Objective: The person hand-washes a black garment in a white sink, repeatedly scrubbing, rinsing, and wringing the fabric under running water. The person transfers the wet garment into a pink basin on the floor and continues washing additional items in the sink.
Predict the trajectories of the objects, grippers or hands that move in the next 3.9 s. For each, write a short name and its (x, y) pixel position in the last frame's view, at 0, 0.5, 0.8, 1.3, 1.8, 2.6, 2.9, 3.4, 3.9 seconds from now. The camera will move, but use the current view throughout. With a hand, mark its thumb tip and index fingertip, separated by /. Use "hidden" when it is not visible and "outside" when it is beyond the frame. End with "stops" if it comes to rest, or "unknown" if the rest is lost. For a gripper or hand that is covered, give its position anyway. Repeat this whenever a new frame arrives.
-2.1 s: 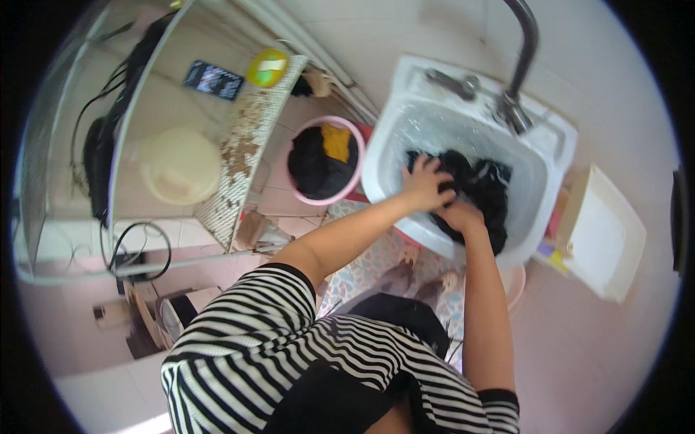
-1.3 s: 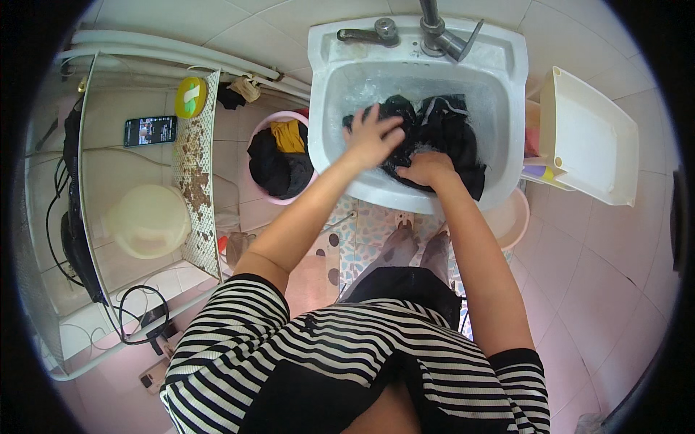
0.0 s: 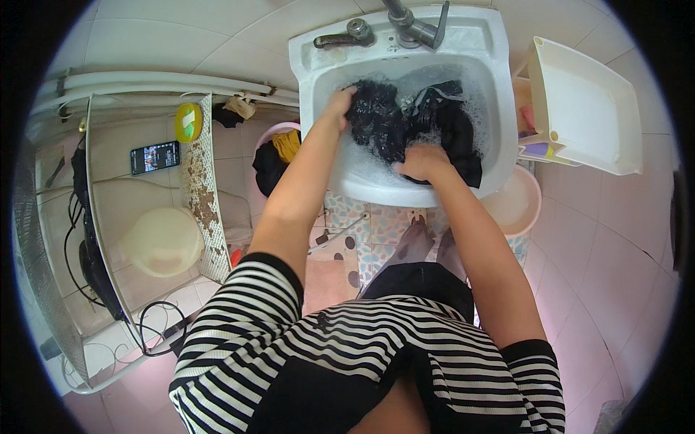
black garment with gray trim: (415, 127) (425, 129) (413, 124) (429, 129) (426, 128) (429, 125) (423, 121) (419, 114) (424, 118)
left hand: (356, 87)/(362, 85) (383, 100)/(371, 90) (352, 97)/(361, 94) (394, 98)/(377, 92) (417, 136)/(407, 112) (407, 131)/(401, 125) (390, 102)/(382, 89) (366, 107)/(356, 94) (402, 135)/(394, 119)
right hand: (398, 170)/(411, 161) (399, 168)/(415, 163) (398, 167)/(414, 160) (401, 168)/(417, 163) (398, 166)/(417, 154) (404, 163)/(422, 155) (396, 156)/(419, 151) (404, 155)/(429, 150) (408, 169)/(424, 152)

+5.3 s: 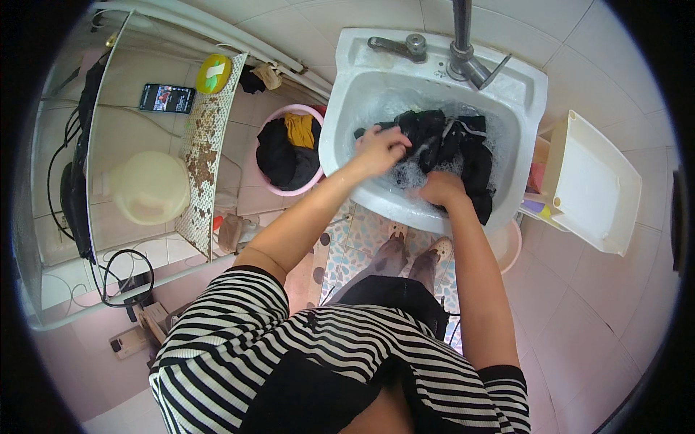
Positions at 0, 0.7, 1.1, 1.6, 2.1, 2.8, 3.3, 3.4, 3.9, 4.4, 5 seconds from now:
left hand: (401, 151)/(406, 144) (396, 134)/(398, 127) (410, 117)/(405, 111) (413, 158)/(410, 146) (391, 105)/(390, 103) (413, 125)/(411, 106) (411, 134)/(408, 116) (415, 121)/(414, 102) (433, 164)/(429, 147) (400, 104)/(382, 93) (423, 127)/(419, 113)
right hand: (412, 195)/(432, 186) (415, 194)/(433, 187) (416, 195)/(437, 192) (416, 193)/(434, 183) (413, 192)/(427, 185) (408, 190)/(424, 173) (412, 191)/(430, 183) (414, 190)/(432, 185) (412, 190)/(430, 182) (418, 187)/(439, 167) (415, 186)/(432, 166)

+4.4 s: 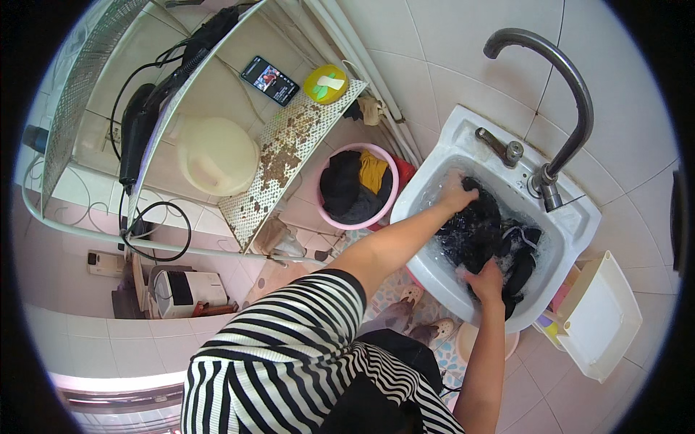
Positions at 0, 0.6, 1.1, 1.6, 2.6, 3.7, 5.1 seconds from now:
black garment with gray trim: (489, 237) (497, 240) (494, 240) (489, 235) (508, 242) (471, 238) (489, 263)
left hand: (476, 194)/(465, 176) (484, 220)/(486, 207) (467, 246)/(476, 217) (480, 194)/(479, 193) (468, 209)/(500, 226) (463, 195)/(465, 183) (485, 242)/(484, 215)
right hand: (460, 272)/(483, 261) (458, 270)/(478, 257) (457, 270)/(478, 254) (464, 264)/(484, 249) (487, 240)/(531, 200) (454, 267)/(477, 247) (450, 270)/(472, 262)

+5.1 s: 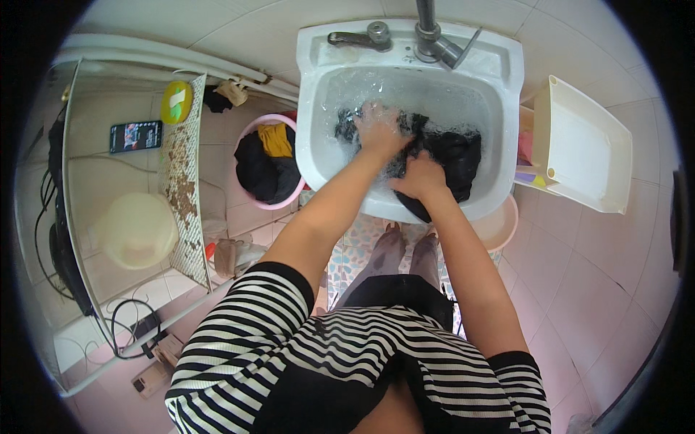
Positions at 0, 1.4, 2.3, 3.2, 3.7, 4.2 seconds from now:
black garment with gray trim: (429, 152) (422, 147) (426, 147) (430, 147) (413, 143) (412, 136)
left hand: (412, 135)/(395, 110) (409, 156)/(394, 134) (400, 134)/(389, 113) (400, 118)/(385, 107) (399, 147)/(387, 129) (394, 103)/(378, 90)

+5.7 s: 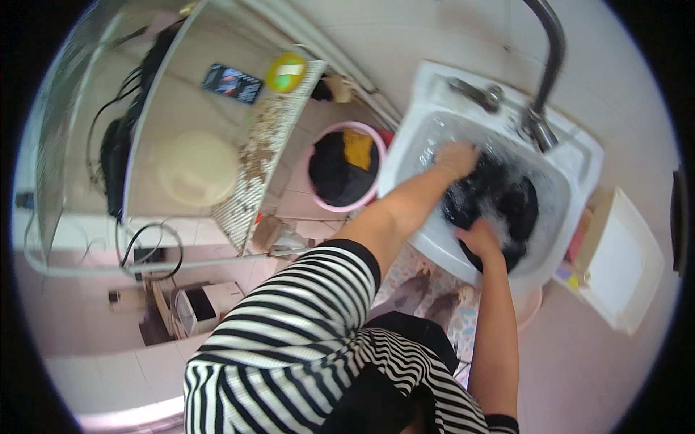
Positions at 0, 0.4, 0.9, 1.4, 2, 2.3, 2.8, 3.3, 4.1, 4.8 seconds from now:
black garment with gray trim: (486, 201) (485, 195) (480, 193) (484, 202) (489, 199) (481, 194) (490, 198) (480, 197) (481, 195) (472, 188)
left hand: (475, 152)/(467, 153) (479, 209)/(474, 187) (468, 145)/(463, 156) (485, 168)/(476, 159) (474, 188)/(470, 173) (469, 148)/(465, 145) (472, 182)/(466, 165) (458, 179)/(453, 163) (469, 180)/(465, 166) (454, 156)/(453, 146)
right hand: (454, 231)/(471, 231) (456, 231)/(471, 227) (457, 232)/(472, 227) (454, 236)/(467, 231) (453, 231)/(468, 228) (454, 233)/(467, 229) (450, 233)/(468, 228) (448, 233)/(470, 219) stops

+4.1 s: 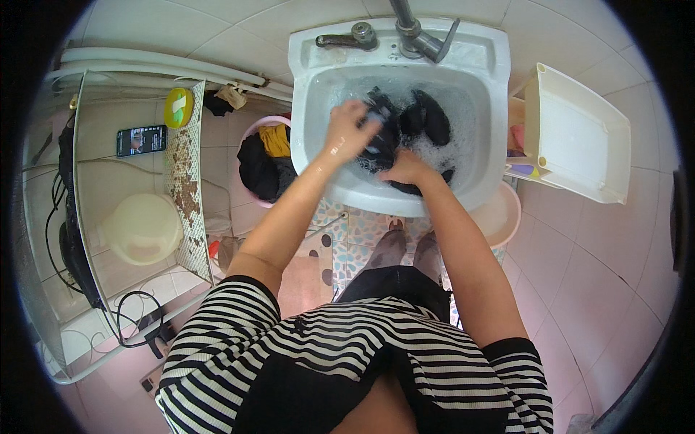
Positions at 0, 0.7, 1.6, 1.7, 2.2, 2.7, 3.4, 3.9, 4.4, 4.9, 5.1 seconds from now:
left hand: (379, 122)/(371, 111) (357, 106)/(354, 97) (383, 150)/(376, 131) (390, 135)/(379, 119) (364, 117)/(360, 95) (395, 92)/(385, 94) (382, 100)/(377, 100) (394, 130)/(385, 110) (363, 123)/(357, 110) (378, 97)/(373, 92) (368, 117)/(363, 106)
right hand: (380, 179)/(395, 158) (383, 175)/(398, 159) (383, 175)/(399, 159) (384, 176)/(400, 160) (389, 168)/(399, 147) (396, 173)/(409, 161) (390, 175)/(402, 158) (386, 175)/(401, 157) stops

